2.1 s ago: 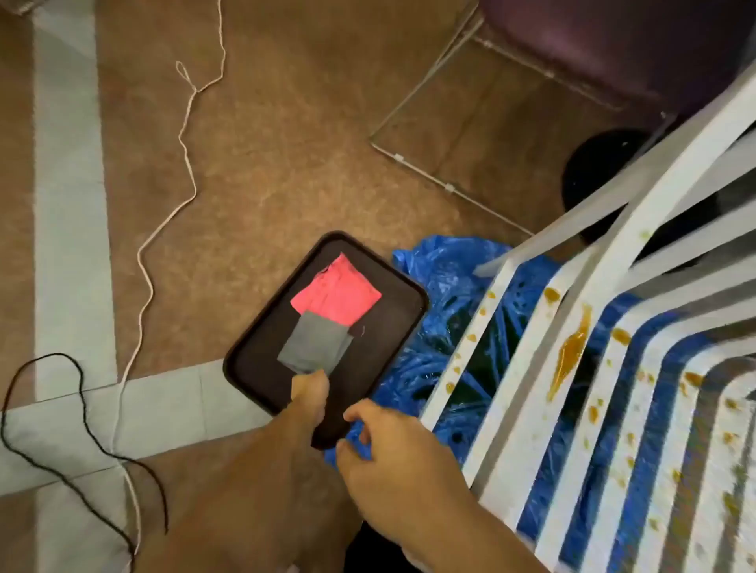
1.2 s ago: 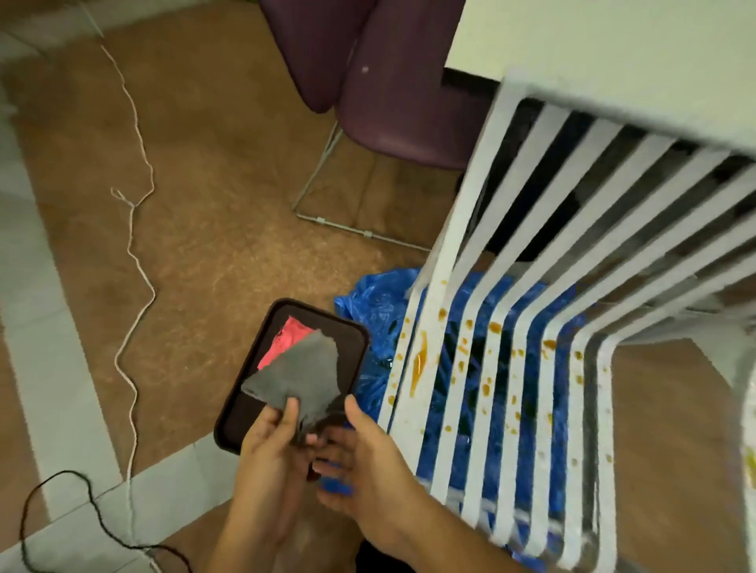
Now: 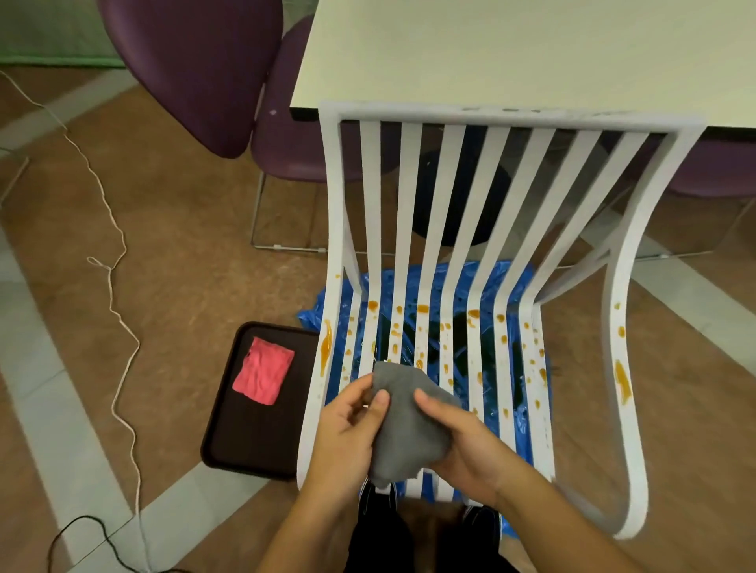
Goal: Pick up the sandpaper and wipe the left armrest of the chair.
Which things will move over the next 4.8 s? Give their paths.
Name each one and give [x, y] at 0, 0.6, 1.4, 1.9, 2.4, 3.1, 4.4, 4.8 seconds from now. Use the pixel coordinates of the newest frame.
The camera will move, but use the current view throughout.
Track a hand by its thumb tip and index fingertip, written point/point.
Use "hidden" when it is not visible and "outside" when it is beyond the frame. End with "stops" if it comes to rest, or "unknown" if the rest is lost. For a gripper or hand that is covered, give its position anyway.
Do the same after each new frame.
gray sandpaper sheet: [406, 423] [390, 389] [331, 234] [327, 312] [322, 336] [331, 342] [314, 363] [331, 330]
left hand: [384, 392]/[391, 372] [292, 396]/[297, 389] [296, 381]/[309, 394] [286, 381]/[302, 395] [282, 380]/[298, 395] [278, 380]/[298, 388] [267, 384]/[295, 389] [259, 389]/[279, 387]
right hand: [404, 392]/[388, 393] [392, 363]/[385, 361] [340, 257]/[328, 220] [336, 326]/[322, 300] [326, 354]/[320, 321] [339, 363]/[329, 329] [310, 390]/[301, 350] [330, 347]/[325, 316]

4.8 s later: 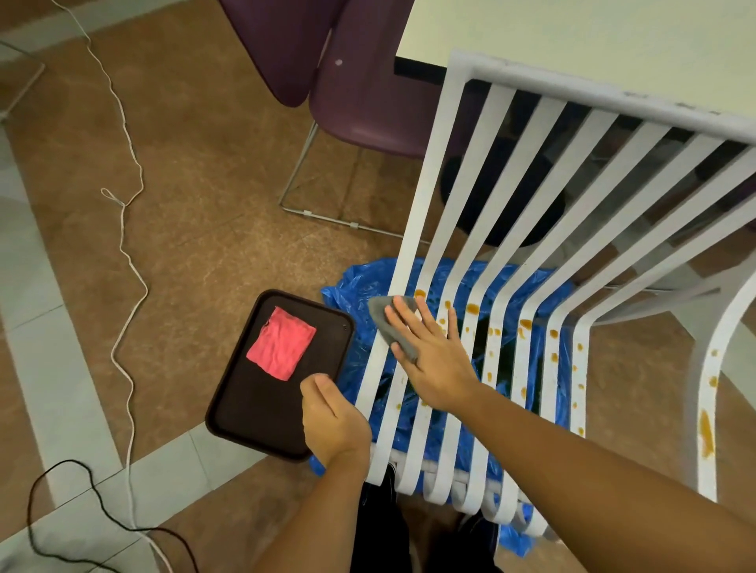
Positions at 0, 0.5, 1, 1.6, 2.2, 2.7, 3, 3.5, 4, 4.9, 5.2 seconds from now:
gray sandpaper sheet: [396, 324] [383, 348] [374, 382] [403, 259] [399, 278] [370, 357] [376, 385] [404, 282] [380, 384] [374, 382] [392, 312]
left hand: [314, 380]/[329, 378] [332, 374]/[354, 387] [345, 376]/[360, 394] [343, 376]/[349, 378] [346, 376]/[349, 379] [342, 371]/[326, 363] [353, 373]/[342, 363] [355, 372]/[343, 363] [361, 372]/[345, 363] [348, 374]/[332, 360] [349, 374]/[340, 364]
right hand: [394, 344]/[390, 307] [400, 370]/[370, 339] [375, 413]/[357, 368] [396, 295]/[384, 247] [420, 310]/[379, 276] [378, 394]/[353, 348] [381, 420]/[350, 386] [408, 311]/[392, 269] [388, 422]/[359, 379] [366, 403]/[348, 371] [393, 338]/[372, 312]

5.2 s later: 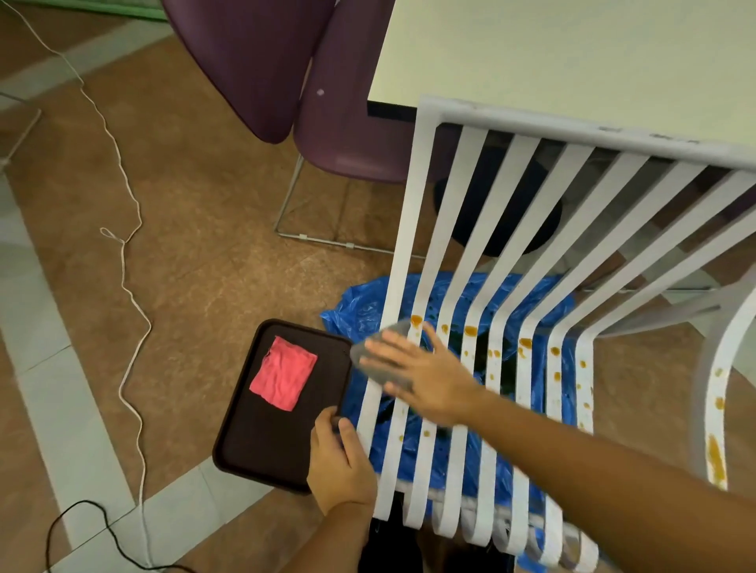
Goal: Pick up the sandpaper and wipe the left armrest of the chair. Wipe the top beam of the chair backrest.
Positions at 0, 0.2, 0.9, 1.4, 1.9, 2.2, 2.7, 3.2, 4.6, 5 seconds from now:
gray sandpaper sheet: [383, 353] [407, 231] [380, 450] [466, 451] [518, 407] [552, 375] [555, 330] [462, 52] [494, 116] [526, 129]
left hand: [342, 422]/[335, 407] [350, 419]/[346, 415] [343, 425]/[344, 414] [398, 407]/[413, 411] [528, 385]/[521, 381] [553, 354]/[547, 346] [540, 295]/[535, 296] [480, 50]/[471, 29] [523, 101]/[496, 131] [564, 122]/[537, 140]
right hand: [385, 380]/[363, 354] [398, 265]/[386, 236] [371, 434]/[357, 438] [496, 408]/[466, 410] [525, 360]/[506, 355] [575, 335]/[555, 327] [620, 299]/[603, 290] [630, 191]/[654, 175] [602, 198]/[603, 209] [605, 194]/[601, 207]

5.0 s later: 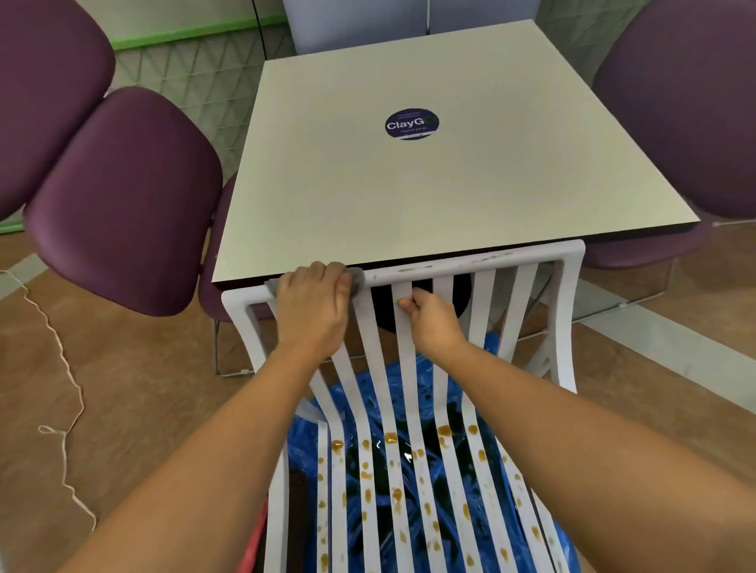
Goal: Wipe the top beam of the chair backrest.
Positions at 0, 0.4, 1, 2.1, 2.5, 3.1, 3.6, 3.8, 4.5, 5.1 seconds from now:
gray sandpaper sheet: [317, 282] [316, 281] [392, 272] [342, 280] [447, 266] [394, 274] [238, 295] [254, 295] [375, 278] [514, 258]
left hand: [337, 273]/[336, 283] [341, 270]/[335, 279] [421, 263]/[414, 260] [373, 272]/[362, 270] [480, 254]/[467, 252] [423, 266]/[420, 257] [245, 290]/[245, 287] [277, 283]/[278, 281] [295, 269]/[296, 283] [299, 272]/[297, 287]

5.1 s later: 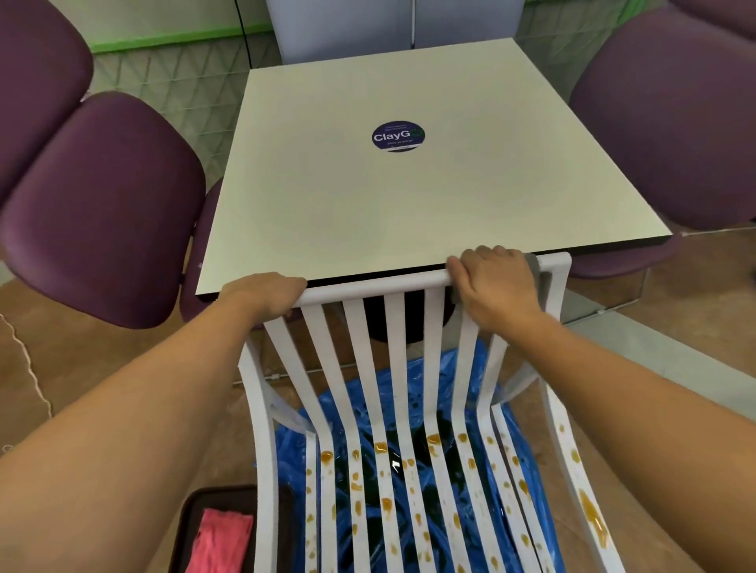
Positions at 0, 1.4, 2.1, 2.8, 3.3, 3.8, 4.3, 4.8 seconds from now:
gray sandpaper sheet: [501, 271] [416, 284] [531, 264] [367, 288] [525, 264] [520, 264] [539, 262] [362, 288]
left hand: [287, 284]/[284, 300] [297, 278]/[283, 305] [299, 277]/[285, 303] [300, 280]/[292, 309] [299, 280]/[289, 307] [298, 280]/[288, 307] [298, 281]/[286, 304] [294, 244]/[296, 297]
right hand: [456, 257]/[472, 282] [371, 275]/[388, 289] [494, 263]/[508, 264] [320, 290]/[332, 286] [488, 262]/[493, 265] [484, 253]/[490, 265] [509, 245]/[517, 263] [313, 288]/[329, 286]

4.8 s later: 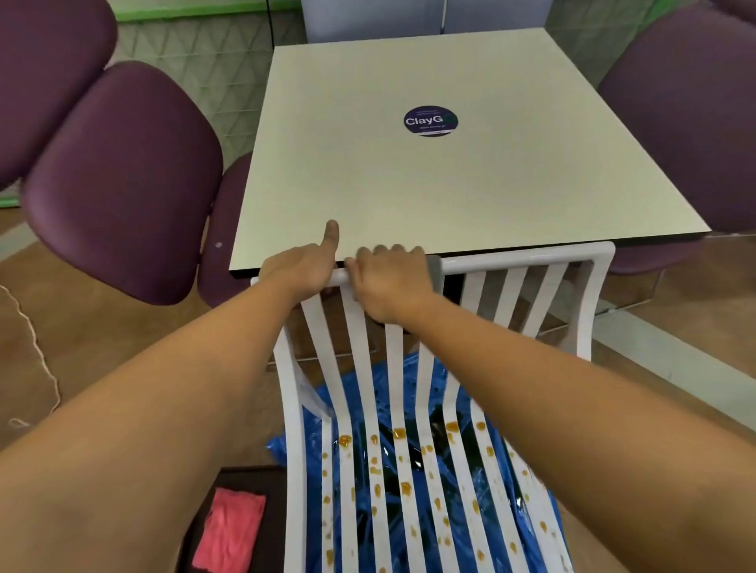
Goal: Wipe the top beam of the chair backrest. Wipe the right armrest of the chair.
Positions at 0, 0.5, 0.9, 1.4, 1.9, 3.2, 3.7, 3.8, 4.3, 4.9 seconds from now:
gray sandpaper sheet: [402, 271] [445, 266] [532, 258] [541, 260] [589, 256] hidden [579, 404] [580, 404] [611, 493] [633, 572]
left hand: [336, 222]/[330, 278] [356, 237]/[326, 279] [364, 270]/[331, 284] [375, 265]/[339, 279] [381, 260]/[349, 282] [561, 266]/[495, 264] [559, 266]/[494, 266] [562, 267]/[495, 268] [569, 273]/[493, 277] [573, 271]/[488, 272]
right hand: [354, 267]/[367, 267] [407, 272]/[415, 265] [494, 257]/[498, 257] [504, 255]/[507, 255] [548, 250]/[553, 253] [609, 264]/[594, 272] [582, 373]/[575, 383] [584, 374]/[575, 382] [602, 448]/[592, 465] [632, 542]/[623, 549]

